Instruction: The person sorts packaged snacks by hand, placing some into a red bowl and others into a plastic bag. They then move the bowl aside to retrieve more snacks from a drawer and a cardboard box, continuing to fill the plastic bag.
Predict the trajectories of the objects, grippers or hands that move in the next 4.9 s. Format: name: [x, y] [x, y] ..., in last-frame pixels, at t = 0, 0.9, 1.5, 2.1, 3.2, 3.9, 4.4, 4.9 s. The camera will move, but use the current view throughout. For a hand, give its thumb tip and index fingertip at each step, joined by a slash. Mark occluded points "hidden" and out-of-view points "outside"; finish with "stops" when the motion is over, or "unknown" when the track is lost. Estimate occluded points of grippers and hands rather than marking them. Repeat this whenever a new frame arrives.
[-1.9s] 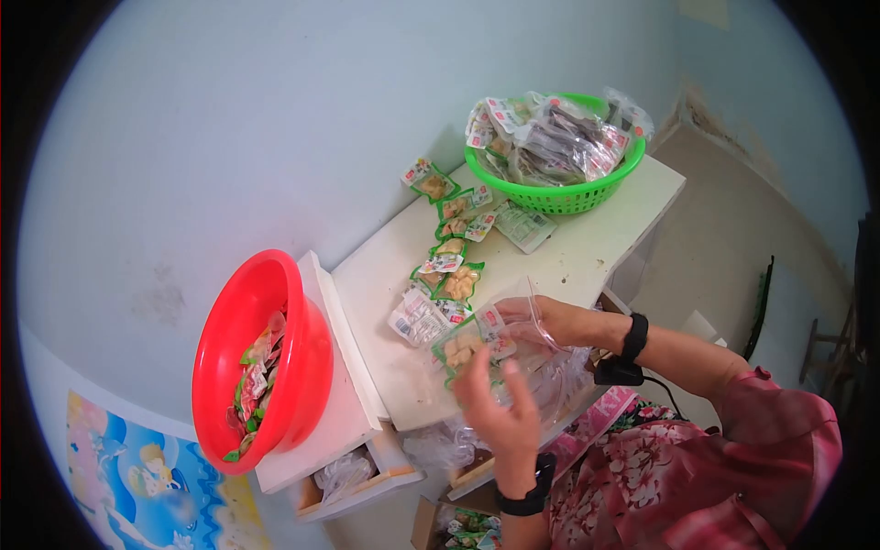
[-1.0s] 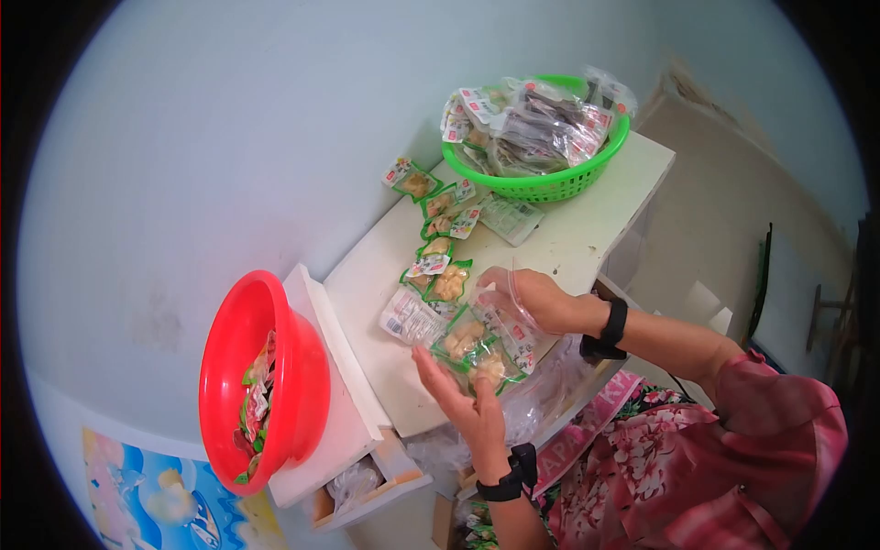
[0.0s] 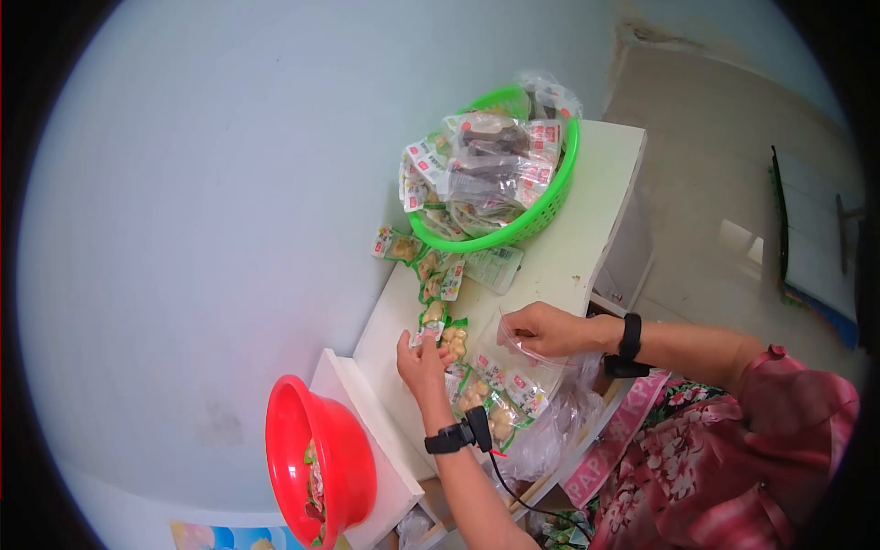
clear zip bag with snack packets: [506, 388] [497, 374] [497, 374] [476, 398] [474, 393] [505, 364] [520, 358] [512, 370]
green-edged snack packet: [477, 385] [472, 393] [472, 393] [455, 412] hidden hidden hidden hidden
green-edged snack packet: [432, 324] [549, 410] [546, 299] [526, 336] [473, 378] [481, 371] [486, 369] [480, 378]
green-edged snack packet: [443, 282] [443, 282] [443, 282] [443, 282] [443, 282] [443, 282] [437, 267] [441, 319]
left hand: [431, 334]/[410, 332] [514, 413]/[490, 375] [536, 373]/[499, 365] [528, 380]/[517, 373] [539, 374]/[529, 368] [454, 297]/[440, 290] [446, 283]/[436, 273] [435, 330]/[439, 317]
right hand: [516, 344]/[514, 344] [534, 417]/[523, 399] [564, 288]/[560, 292] [542, 330]/[529, 329] [488, 355]/[492, 350] [537, 306]/[534, 310] [545, 311]/[540, 313] [538, 298]/[534, 300]

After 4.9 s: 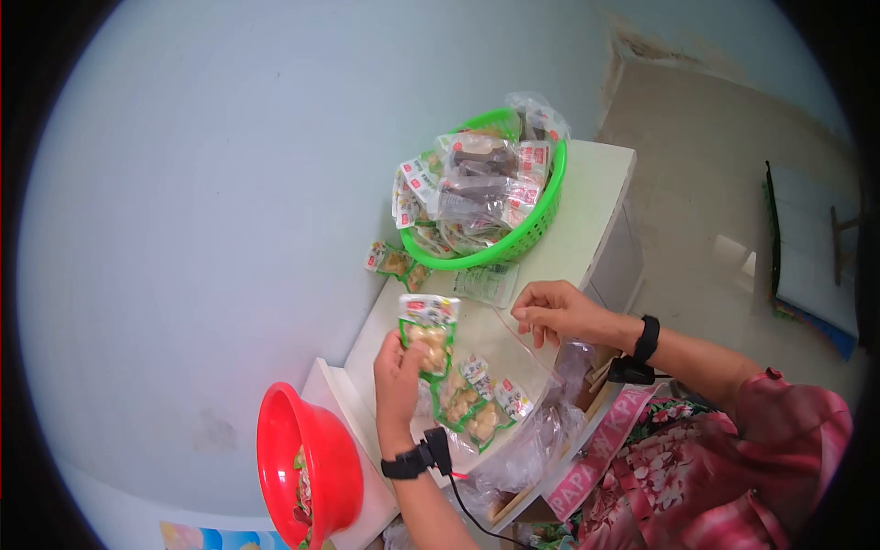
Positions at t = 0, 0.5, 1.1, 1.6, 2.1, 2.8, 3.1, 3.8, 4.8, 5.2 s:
clear zip bag with snack packets: [492, 385] [465, 394] [469, 396] [459, 415] [458, 428] [467, 423] [472, 417] [443, 437] [417, 450] [438, 408]
green-edged snack packet: [463, 392] [449, 398] [459, 393] [449, 406] [447, 412] [458, 402] [455, 401] [439, 419] hidden hidden
green-edged snack packet: [428, 334] [538, 347] [541, 332] [501, 365] [492, 389] [492, 421] [494, 418] [483, 427] hidden hidden
left hand: [420, 345]/[426, 333] [505, 394]/[480, 384] [534, 375]/[525, 376] [527, 378]/[522, 380] [524, 379]/[519, 379] [484, 440]/[447, 433] [494, 433]/[465, 423] [497, 441]/[460, 435] [477, 419]/[403, 421] [480, 413]/[448, 400]
right hand: [521, 316]/[517, 318] [566, 321]/[556, 324] [562, 318]/[559, 325] [521, 356]/[520, 360] [518, 377]/[518, 378] [514, 389]/[527, 385] [513, 368]/[525, 358] [479, 384]/[442, 352] [424, 405]/[372, 415] [478, 393]/[441, 310]

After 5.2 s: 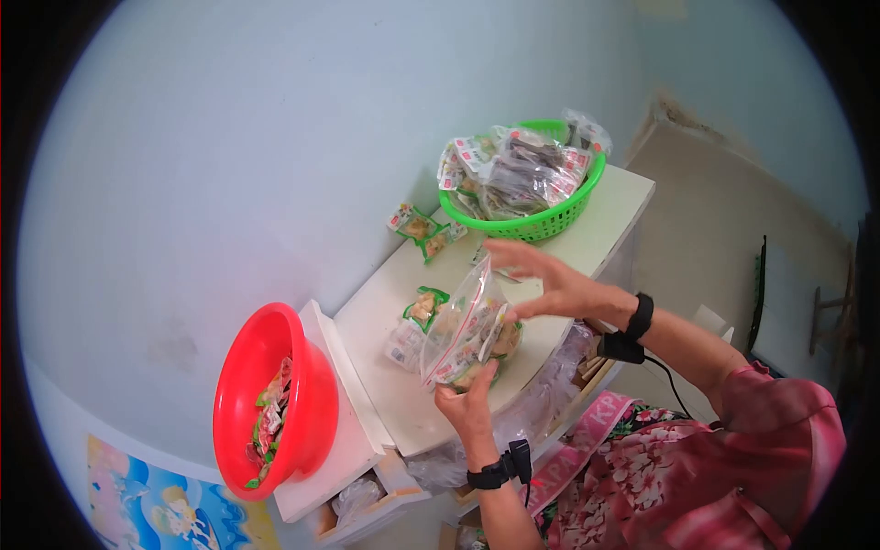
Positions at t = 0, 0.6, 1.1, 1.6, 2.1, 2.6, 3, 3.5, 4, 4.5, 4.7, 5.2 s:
clear zip bag with snack packets: [470, 330] [456, 335] [460, 347] [459, 340] [466, 342] [474, 344] [469, 340] [477, 350] [488, 348] [486, 348] [485, 346] [434, 299]
left hand: [491, 362]/[460, 347] [469, 391]/[475, 354] [491, 401]/[467, 363] [477, 372]/[451, 362] [460, 359]/[446, 349] [423, 362]/[434, 350] [410, 355]/[406, 340] [448, 363]/[415, 337] [487, 363]/[466, 342] [497, 375]/[470, 349] [489, 371]/[466, 359] [417, 315]/[401, 300]
right hand: [509, 325]/[487, 245] [496, 348]/[502, 313] [496, 355]/[481, 309] [500, 351]/[476, 326] [484, 324]/[473, 318] [484, 307]/[477, 310] [466, 293]/[480, 306] [476, 314]/[489, 316] [492, 300]/[492, 296] [510, 363]/[489, 320] [508, 360]/[485, 315] [511, 316]/[493, 300]

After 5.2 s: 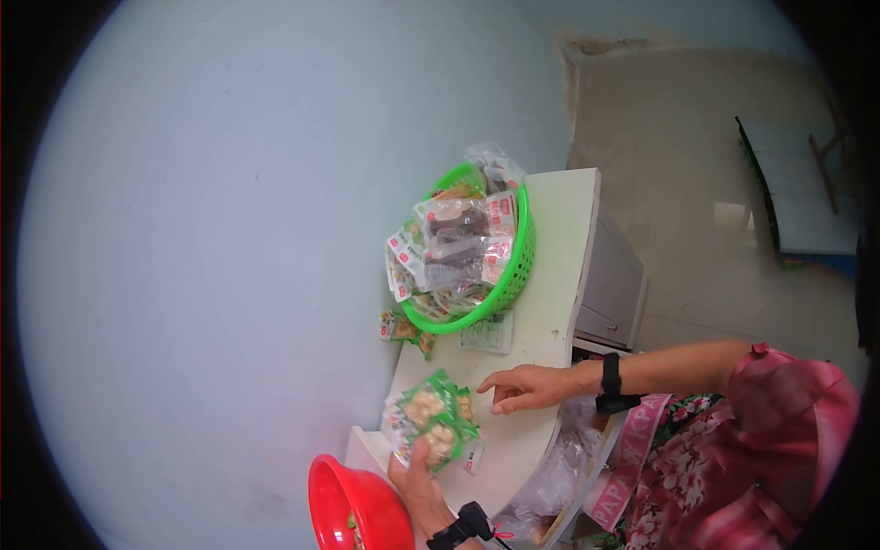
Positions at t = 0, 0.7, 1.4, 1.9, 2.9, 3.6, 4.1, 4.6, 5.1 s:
clear zip bag with snack packets: [430, 419] [401, 302] [412, 307] [409, 317] stops
empty clear zip bag: hidden hidden hidden hidden [533, 493] [537, 486] [508, 504] [513, 490] [506, 495]
left hand: [421, 440]/[408, 427] [402, 300]/[394, 301] [407, 299]/[401, 299] [381, 384]/[381, 378] [468, 470]/[451, 462] [575, 481]/[563, 477] [504, 533]/[501, 530] [545, 494]/[536, 504] [507, 524]/[506, 521]
right hand: [497, 412]/[482, 395] [509, 421]/[497, 417] [509, 419]/[501, 417] [508, 417]/[501, 416] [503, 417]/[499, 416] [503, 418]/[500, 417] [503, 416]/[501, 416] [526, 491]/[531, 486] [531, 459]/[533, 466]

